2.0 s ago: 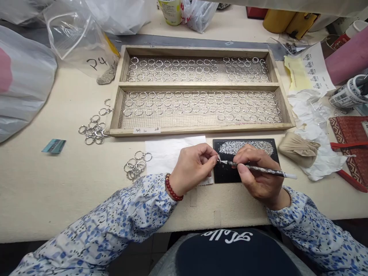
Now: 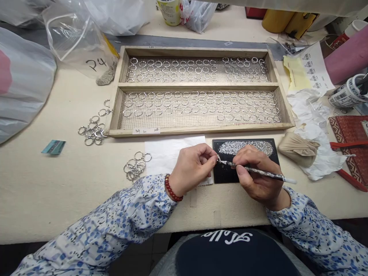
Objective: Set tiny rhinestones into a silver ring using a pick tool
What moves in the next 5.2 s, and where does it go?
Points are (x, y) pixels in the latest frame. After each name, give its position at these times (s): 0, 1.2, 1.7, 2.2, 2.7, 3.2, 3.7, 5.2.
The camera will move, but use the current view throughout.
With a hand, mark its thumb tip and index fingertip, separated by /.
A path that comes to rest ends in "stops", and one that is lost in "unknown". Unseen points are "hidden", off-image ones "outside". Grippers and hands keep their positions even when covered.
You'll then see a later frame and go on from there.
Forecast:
patterned rhinestone pick pencil: (257, 171) (257, 173) (249, 186) (249, 188) (261, 162) (256, 156) (255, 156) (250, 179)
right hand: (237, 169)/(236, 171) (238, 171)/(238, 170) (233, 174)/(230, 180) (233, 174)/(230, 182) (244, 161)/(244, 160) (238, 153)/(240, 158) (238, 153)/(239, 157) (237, 169)/(230, 168)

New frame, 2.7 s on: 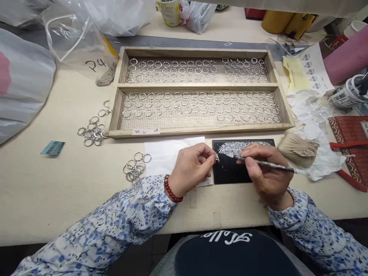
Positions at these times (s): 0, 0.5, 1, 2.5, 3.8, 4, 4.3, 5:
patterned rhinestone pick pencil: (260, 163) (256, 157) (255, 157) (250, 180) (275, 158) (264, 158) (258, 159) (256, 160)
right hand: (244, 162)/(243, 161) (238, 154)/(240, 159) (238, 154)/(239, 158) (237, 170)/(230, 168) (251, 150)/(250, 147) (241, 156)/(239, 155) (239, 156)/(237, 155) (240, 158)/(239, 159)

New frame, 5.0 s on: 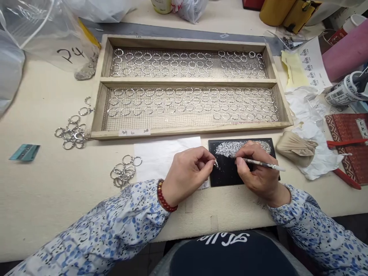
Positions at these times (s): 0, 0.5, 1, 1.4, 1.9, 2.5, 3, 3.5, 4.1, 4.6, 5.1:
patterned rhinestone pick pencil: (255, 162) (258, 164) (256, 167) (257, 168) (257, 168) (257, 167) (258, 168) (257, 168) (248, 163) stops
right hand: (238, 159)/(236, 161) (239, 163)/(238, 167) (238, 166)/(235, 169) (238, 167)/(235, 168) (237, 167)/(234, 168) (239, 166)/(235, 168) (239, 167)/(236, 170) (238, 167)/(236, 169) (233, 162)/(231, 163) stops

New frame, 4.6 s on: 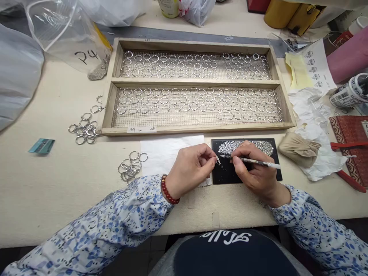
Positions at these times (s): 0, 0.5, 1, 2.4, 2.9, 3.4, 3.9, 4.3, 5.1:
patterned rhinestone pick pencil: (250, 161) (249, 161) (259, 165) (260, 164) (262, 163) (258, 164) (258, 163) (258, 164) (257, 158)
right hand: (235, 159)/(234, 160) (234, 159)/(232, 161) (241, 163)/(238, 166) (241, 162)/(239, 164) (243, 161)/(240, 162) (240, 162)/(237, 164) (240, 162)/(237, 165) (240, 162)/(237, 165) (242, 156)/(240, 159)

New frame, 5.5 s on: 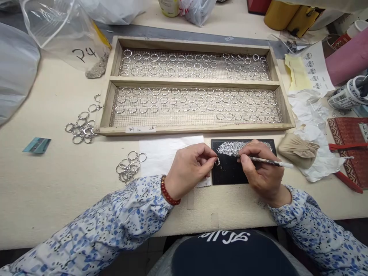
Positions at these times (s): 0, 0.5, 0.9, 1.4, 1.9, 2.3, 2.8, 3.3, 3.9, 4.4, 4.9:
patterned rhinestone pick pencil: (259, 159) (259, 166) (258, 167) (262, 159) (258, 158) (262, 162) (258, 165) (259, 166) (259, 158) (258, 158) (260, 168)
right hand: (242, 157)/(240, 159) (240, 165)/(238, 167) (239, 165)/(237, 168) (244, 156)/(242, 158) (241, 155)/(240, 158) (244, 161)/(242, 163) (240, 164)/(237, 167) (241, 165)/(238, 168) (243, 155)/(241, 158) (242, 156)/(240, 159) (241, 167)/(239, 170)

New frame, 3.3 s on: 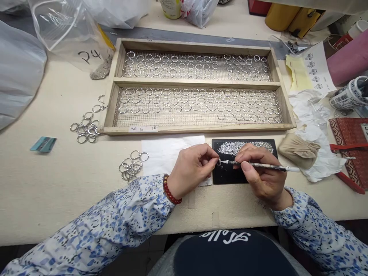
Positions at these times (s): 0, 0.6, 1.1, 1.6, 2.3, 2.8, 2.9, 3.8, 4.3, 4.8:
patterned rhinestone pick pencil: (259, 166) (259, 158) (259, 158) (261, 167) (259, 168) (259, 168) (264, 167) (261, 157) (265, 167) (258, 167)
right hand: (242, 164)/(239, 167) (243, 155)/(242, 158) (243, 155)/(241, 159) (241, 167)/(239, 169) (239, 167)/(237, 168) (240, 167)/(239, 168) (243, 165)/(242, 166) (244, 155)/(243, 158) (243, 166)/(242, 168) (240, 169)/(237, 169)

